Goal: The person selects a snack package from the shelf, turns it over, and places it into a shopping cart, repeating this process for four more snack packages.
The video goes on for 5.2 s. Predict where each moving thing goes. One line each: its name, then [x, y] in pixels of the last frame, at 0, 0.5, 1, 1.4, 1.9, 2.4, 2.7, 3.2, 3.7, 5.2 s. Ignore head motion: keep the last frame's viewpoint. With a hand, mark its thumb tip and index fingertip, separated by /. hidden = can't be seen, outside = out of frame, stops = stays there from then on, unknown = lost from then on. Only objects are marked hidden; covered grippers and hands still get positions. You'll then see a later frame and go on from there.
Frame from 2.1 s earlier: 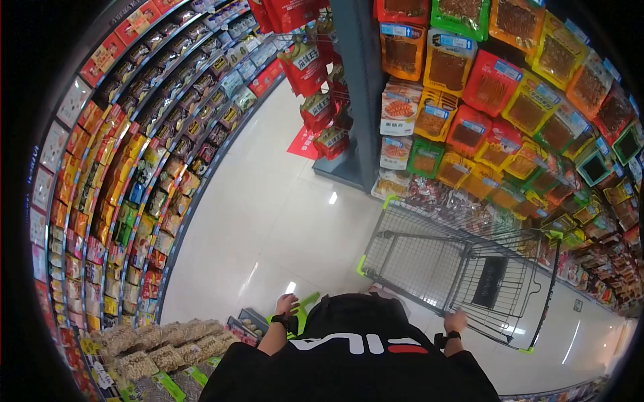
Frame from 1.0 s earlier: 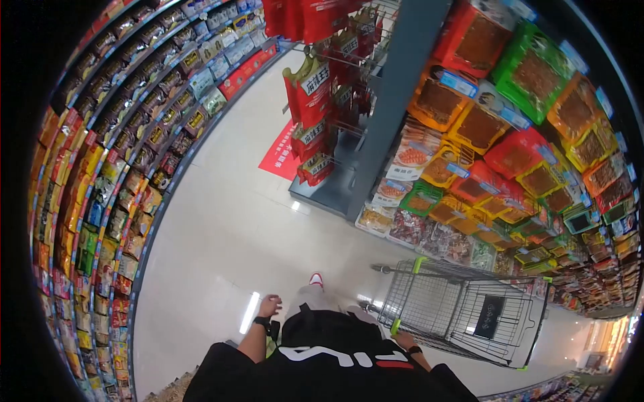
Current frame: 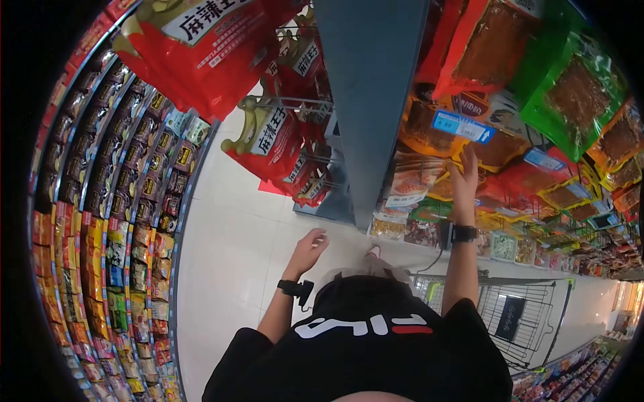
orange snack packet: [433, 126] [434, 131] [430, 167] [428, 220] [437, 230] [442, 224] [437, 227] [436, 232] [441, 231] [429, 225]
left hand: [328, 241]/[325, 232] [332, 228]/[331, 218] [334, 253]/[337, 242] [369, 226]/[381, 218] [409, 247]/[409, 231] [430, 255]/[434, 240] [421, 248]/[426, 236] [420, 255]/[426, 239] [415, 264]/[422, 234] [425, 249]/[431, 240]
right hand: [453, 158]/[467, 145] [437, 147]/[455, 146] [440, 180]/[443, 174] [439, 251]/[444, 241] [455, 259]/[455, 253] [432, 269]/[428, 260] [466, 257]/[469, 248] [462, 263]/[455, 257] [464, 265]/[458, 258] [457, 292]/[458, 274]

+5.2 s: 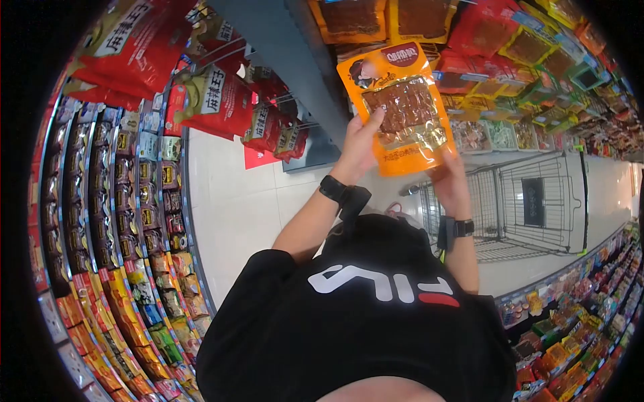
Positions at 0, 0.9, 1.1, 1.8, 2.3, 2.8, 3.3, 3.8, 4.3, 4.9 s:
orange snack packet: [396, 109] [452, 210] [463, 205] [509, 189] [492, 185] stops
orange snack packet: [349, 18] [349, 18] [349, 18] [349, 18] [349, 18] [349, 18] [355, 16] [366, 33] [371, 88] [391, 97]
left hand: [381, 110]/[387, 102] [460, 193]/[464, 192] [476, 191]/[479, 185] [420, 170]/[419, 164] [411, 171]/[409, 164] [364, 47]/[350, 43] [340, 39]/[348, 45] [361, 69]/[357, 59] [366, 132]/[366, 120] [370, 123]/[373, 117]
right hand: [445, 150]/[440, 134] [488, 215]/[490, 209] [499, 216]/[499, 214] [538, 195]/[543, 195] [463, 212]/[464, 209] [468, 210]/[467, 206] [459, 206]/[460, 201] [453, 159]/[451, 152] [409, 102]/[408, 93] [415, 111]/[413, 101]

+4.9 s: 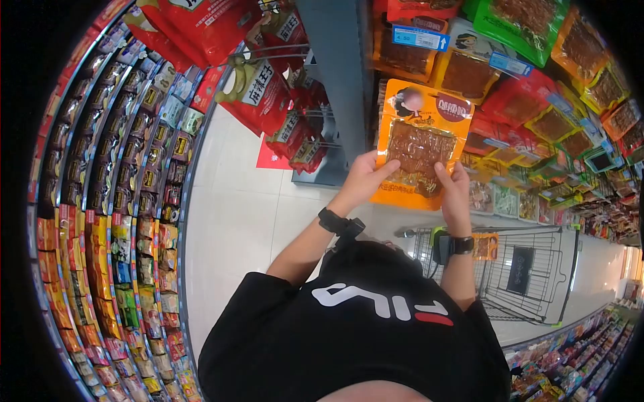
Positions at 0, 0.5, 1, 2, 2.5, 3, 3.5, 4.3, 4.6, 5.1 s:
orange snack packet: [421, 146] [428, 146] [428, 142] [425, 140] [428, 141] [428, 142] [421, 129] [437, 169] [469, 221] [485, 275]
left hand: [396, 163]/[399, 158] [399, 158]/[403, 155] [427, 177]/[414, 140] [408, 151]/[414, 147] [408, 154]/[413, 143] [406, 160]/[410, 145] [430, 168]/[420, 139] [443, 175]/[445, 169] [457, 212]/[456, 207] [428, 213]/[425, 207]
right hand: [438, 164]/[438, 155] [445, 165]/[446, 156] [432, 165]/[432, 155] [448, 163]/[447, 158] [451, 163]/[449, 159] [453, 165]/[450, 159] [418, 170]/[424, 155] [461, 208]/[461, 200] [487, 248]/[488, 244] [497, 285]/[496, 285]

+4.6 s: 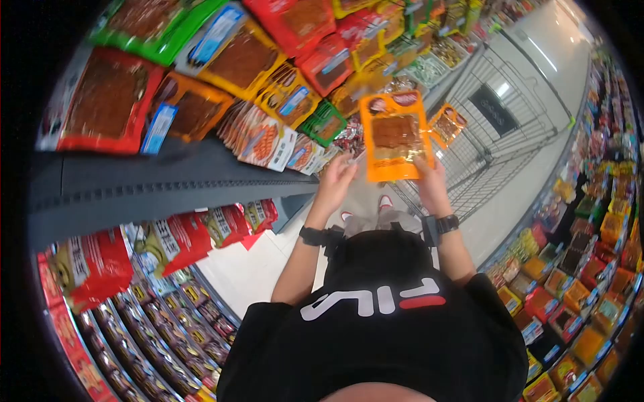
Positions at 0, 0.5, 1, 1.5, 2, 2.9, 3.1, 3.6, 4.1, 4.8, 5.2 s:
orange snack packet: [395, 136] [472, 146] [466, 146] stops
yellow snack packet with white top: [238, 55] [238, 55] [238, 55] [238, 55] [238, 55] [238, 55] [240, 54] [236, 62] [233, 85] [274, 139] [266, 148]
left hand: [352, 165]/[352, 158] [342, 185]/[337, 180] [339, 193]/[333, 187] [303, 194]/[299, 186] [285, 196]/[283, 190] [256, 86]/[234, 92] [257, 88]/[241, 91] [255, 86]/[252, 88] [238, 108]/[238, 110] [267, 177]/[267, 163] [272, 191]/[258, 176]
right hand: [417, 157]/[418, 148] [481, 153]/[482, 152] [450, 168]/[446, 169] [434, 151]/[431, 150] [411, 150]/[411, 149] [467, 205]/[463, 203] [469, 205]/[464, 206] [464, 207]/[462, 206] [456, 194]/[454, 192] [314, 147]/[310, 130] [306, 154]/[304, 135]

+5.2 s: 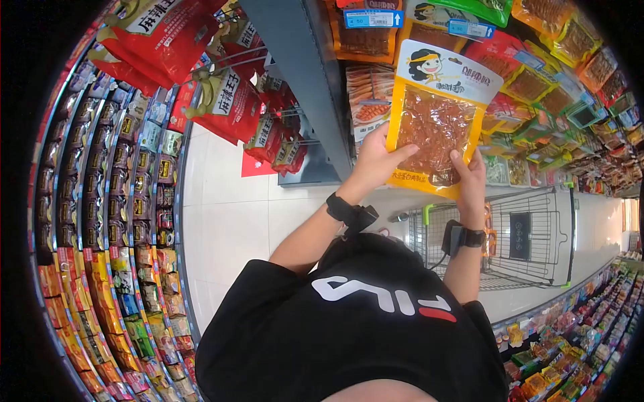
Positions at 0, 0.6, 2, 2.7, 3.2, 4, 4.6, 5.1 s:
yellow snack packet with white top: [439, 121] [438, 109] [435, 115] [446, 125] [444, 123] [467, 216] [483, 246] [475, 214]
left hand: [416, 149]/[413, 129] [442, 173]/[433, 141] [440, 152]/[440, 128] [422, 136]/[429, 127] [420, 136]/[414, 118] [445, 209]/[447, 200] [444, 210]/[442, 202] [441, 208]/[438, 205]
right hand: [454, 151]/[458, 139] [439, 155]/[447, 139] [426, 166]/[436, 146] [472, 161]/[474, 153] [472, 160]/[474, 152] [466, 234]/[469, 232] [482, 253]/[481, 253] [480, 237]/[477, 241]

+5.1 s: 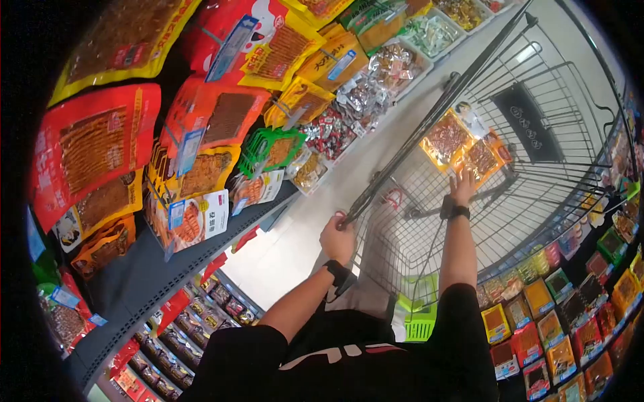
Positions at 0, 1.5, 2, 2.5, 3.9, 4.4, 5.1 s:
orange snack packet: [481, 161] [468, 166] [459, 170] [428, 137] [431, 153] [428, 139] [452, 109]
left hand: [348, 223]/[343, 219] [333, 245]/[331, 239] [326, 238]/[323, 232] [327, 233]/[323, 231] [328, 244]/[326, 239] [329, 242]/[325, 240] [328, 249]/[325, 242]
right hand: [464, 169]/[467, 169] [463, 179]/[470, 179] [454, 186]/[460, 184] [441, 139]/[446, 141] [438, 166]/[439, 166] [426, 147]/[440, 150] [444, 117]/[452, 114]

